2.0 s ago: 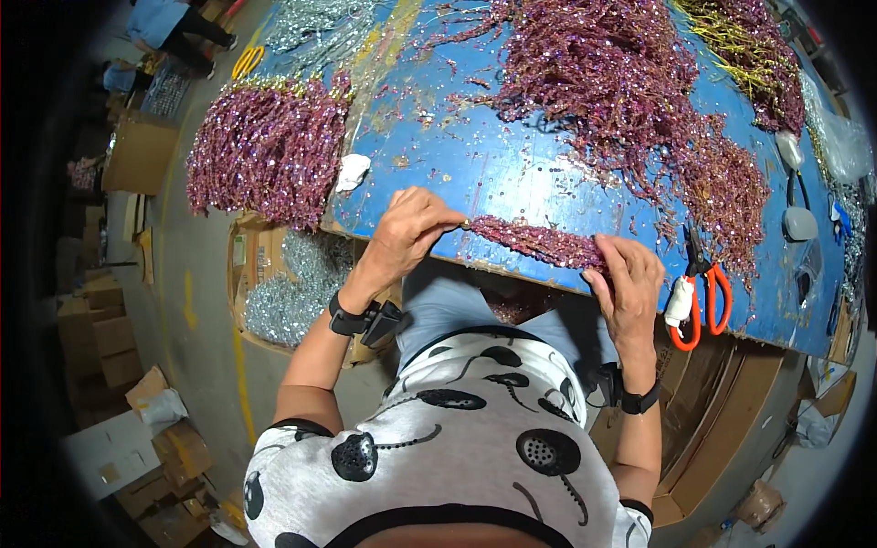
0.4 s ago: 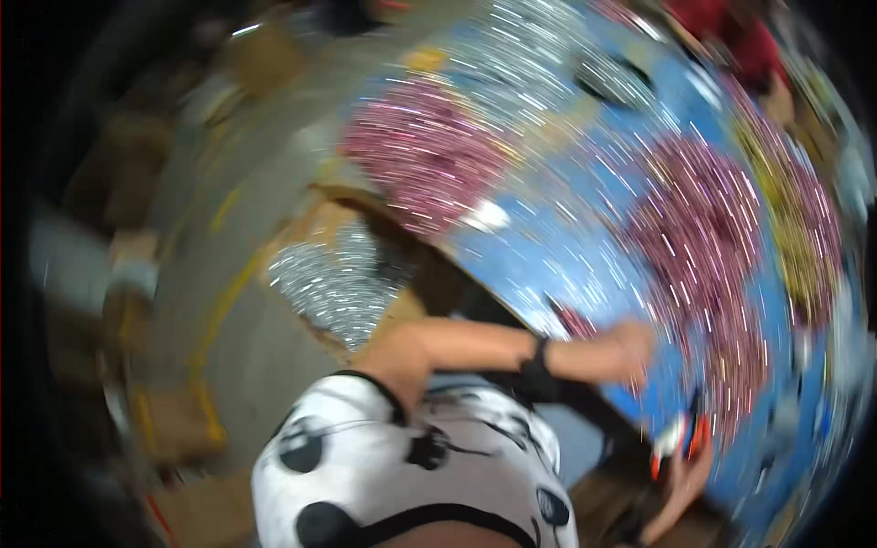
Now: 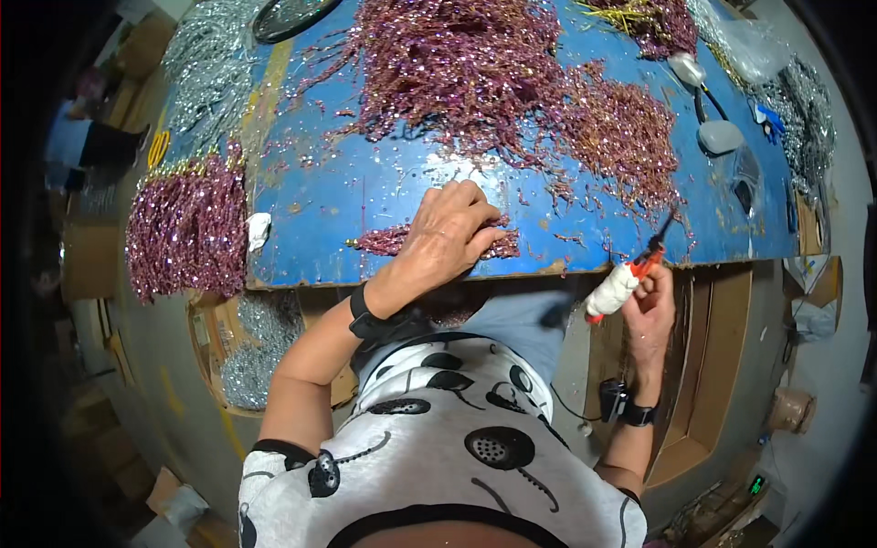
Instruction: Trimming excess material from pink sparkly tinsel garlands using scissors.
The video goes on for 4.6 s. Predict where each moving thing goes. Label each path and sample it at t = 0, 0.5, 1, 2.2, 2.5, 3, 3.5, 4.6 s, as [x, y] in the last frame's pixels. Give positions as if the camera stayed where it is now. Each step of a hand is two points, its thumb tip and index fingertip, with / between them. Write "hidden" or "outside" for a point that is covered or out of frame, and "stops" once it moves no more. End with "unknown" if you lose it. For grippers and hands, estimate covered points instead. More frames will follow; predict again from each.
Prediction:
orange-handled scissors with white wrap: [639, 267] [560, 301] [532, 299] [523, 305] [534, 302] [552, 309] [549, 213] [510, 204]
pink tinsel tassel: [425, 242] [425, 244] [427, 247] [433, 246] [438, 250] [444, 247] [435, 235] [420, 243]
left hand: [497, 232]/[495, 218] [490, 227]/[485, 224] [486, 237]/[486, 231] [466, 218]/[476, 214] [457, 214]/[469, 208] [485, 218]/[491, 217] [502, 227]/[507, 224] [461, 228]/[472, 234]
right hand: [620, 292]/[637, 265] [538, 351]/[553, 288] [512, 349]/[535, 281] [497, 351]/[524, 286] [510, 343]/[527, 292] [528, 325]/[534, 279] [530, 215]/[541, 179] [495, 227]/[487, 199]

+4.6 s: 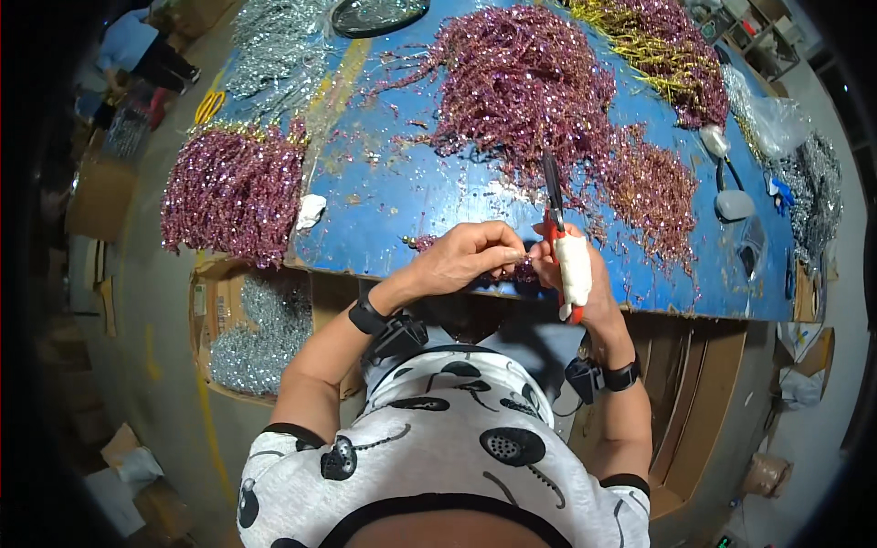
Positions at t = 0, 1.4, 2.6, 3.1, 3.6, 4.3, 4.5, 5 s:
orange-handled scissors with white wrap: [562, 240] [625, 315] [557, 339] [575, 340] [555, 337] [553, 335] [589, 327] [628, 264]
left hand: [515, 252]/[521, 260] [530, 278]/[532, 268] [530, 286]/[532, 279] [529, 268]/[531, 260] [534, 266]/[536, 263] [531, 274]/[532, 271] [529, 274]/[539, 268] [403, 247]/[416, 226]
right hand: [543, 258]/[538, 233] [619, 319]/[599, 297] [541, 371]/[560, 329] [558, 365]/[578, 330] [543, 367]/[566, 334] [552, 357]/[555, 337] [581, 342]/[586, 327] [629, 275]/[650, 250]

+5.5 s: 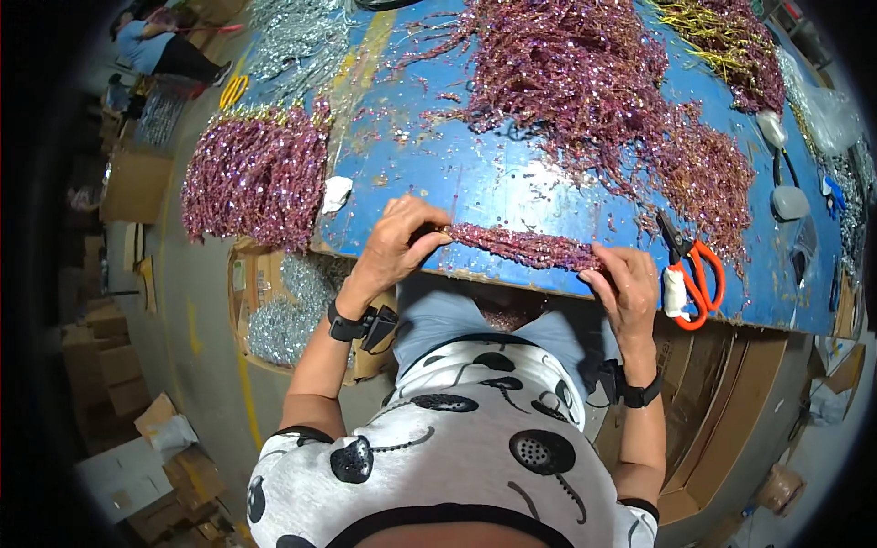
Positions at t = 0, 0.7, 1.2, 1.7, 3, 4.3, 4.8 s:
orange-handled scissors with white wrap: [687, 266] [687, 266] [687, 266] [687, 266] [592, 320] [587, 322] [603, 327]
pink tinsel tassel: [522, 247] [522, 248] [531, 236] [514, 245] [509, 239] stops
left hand: [444, 239]/[448, 228] [429, 239]/[431, 233] [456, 223]/[457, 202] [592, 274]/[599, 264] [582, 246]/[585, 237] [574, 253]/[578, 242] [573, 248]/[584, 233]
right hand: [586, 274]/[598, 246] [605, 267]/[612, 250] [614, 255]/[622, 250] [606, 274]/[615, 271] [556, 362]/[604, 302] [576, 346]/[591, 321] [592, 349]/[610, 323]

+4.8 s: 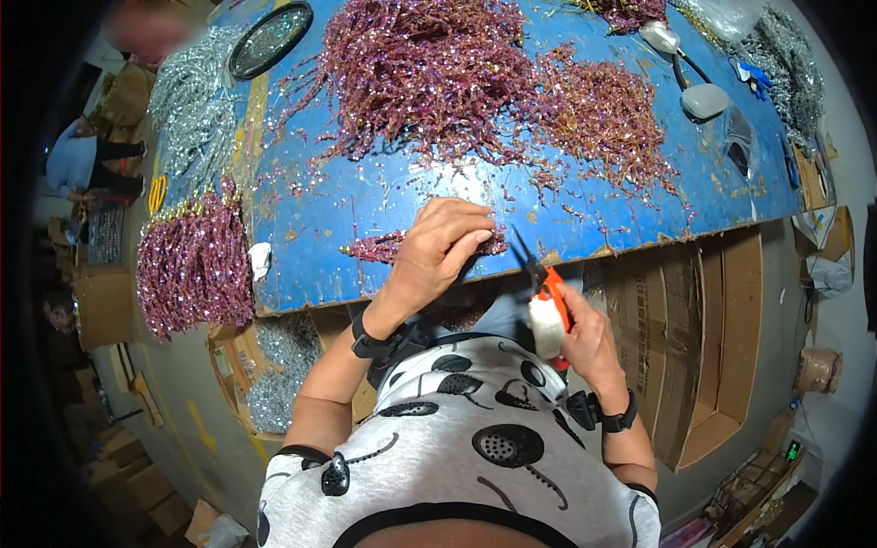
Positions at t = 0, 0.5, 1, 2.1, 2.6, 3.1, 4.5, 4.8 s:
orange-handled scissors with white wrap: [545, 295] [617, 215] [608, 211] stops
pink tinsel tassel: [418, 247] [430, 245] [432, 246] [447, 248] [446, 233] [446, 243] [440, 244] [447, 238]
left hand: [477, 233]/[483, 214] [340, 260]/[335, 235] [352, 265]/[357, 251] [355, 269]/[357, 264] [380, 255]/[377, 248] [386, 260]/[381, 253] [367, 273]/[362, 265] [408, 271]/[410, 247]
right hand: [541, 319]/[550, 289] [616, 240]/[635, 200] [510, 245]/[509, 222] [518, 245]/[511, 217] [524, 230]/[521, 204] [547, 219]/[561, 195] [524, 234]/[525, 197] [460, 255]/[444, 223]

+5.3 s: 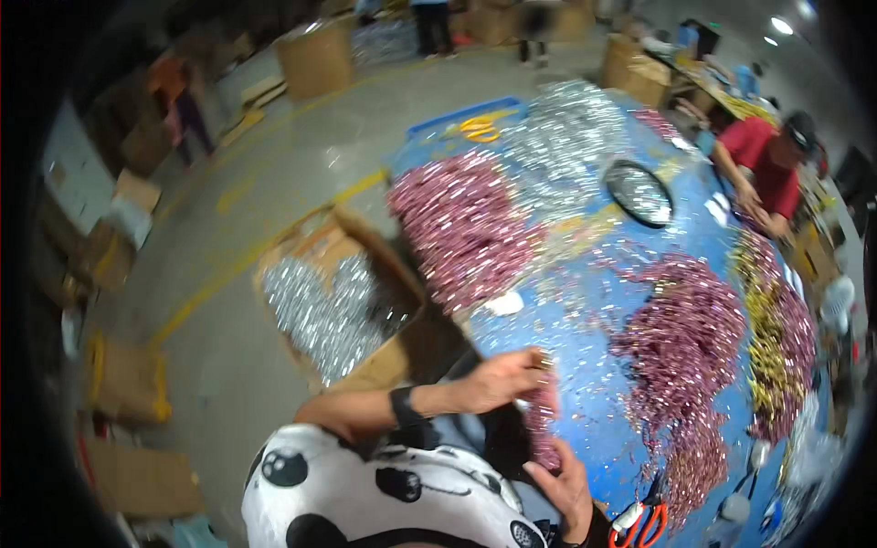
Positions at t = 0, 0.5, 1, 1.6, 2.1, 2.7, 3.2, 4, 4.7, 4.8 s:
pink tinsel tassel: [543, 415] [452, 195] [496, 207] hidden hidden hidden hidden hidden hidden hidden
pink tinsel tassel: hidden hidden hidden hidden hidden hidden hidden [649, 425] [662, 421] [676, 401]
left hand: [542, 378]/[557, 375] [497, 148]/[497, 146] [565, 220]/[572, 207] [662, 361]/[688, 373] [646, 351]/[665, 346] [601, 411]/[622, 403] [653, 353]/[658, 350] [616, 463]/[634, 464] [677, 395]/[688, 395] [689, 372]/[704, 366]
right hand: [528, 468]/[542, 440] [532, 476]/[541, 456] [549, 482]/[558, 465] [550, 482]/[559, 465] [555, 483]/[561, 468] [594, 445]/[618, 431] [704, 463]/[716, 461] [641, 455]/[651, 439] [625, 436]/[648, 423] [627, 430]/[655, 413]

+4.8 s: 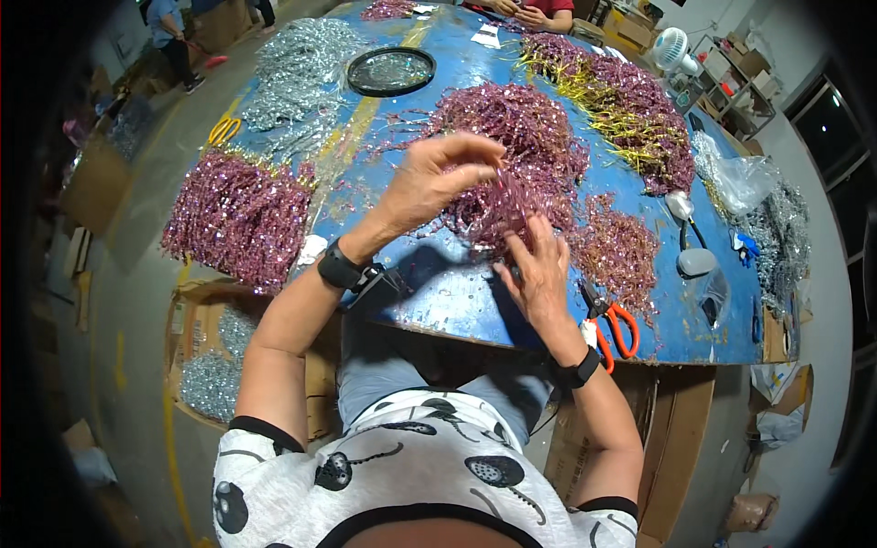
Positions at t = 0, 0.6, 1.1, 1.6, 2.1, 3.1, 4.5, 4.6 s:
pink tinsel tassel: [500, 208] [436, 171] [374, 146] [429, 225] [445, 221] [417, 227] [463, 313] [454, 312]
left hand: [488, 174]/[501, 157] [399, 85]/[403, 62] [340, 86]/[347, 60] [416, 192]/[428, 174] [443, 192]/[461, 180] [416, 220]/[433, 192] [386, 305]/[394, 298] [386, 305]/[394, 297]
right hand: [501, 266]/[510, 233] [493, 241]/[516, 214] [542, 220]/[549, 187] [478, 258]/[486, 236] [463, 241]/[468, 195] [510, 283]/[532, 227] [512, 337]/[519, 307] [487, 334]/[492, 299]

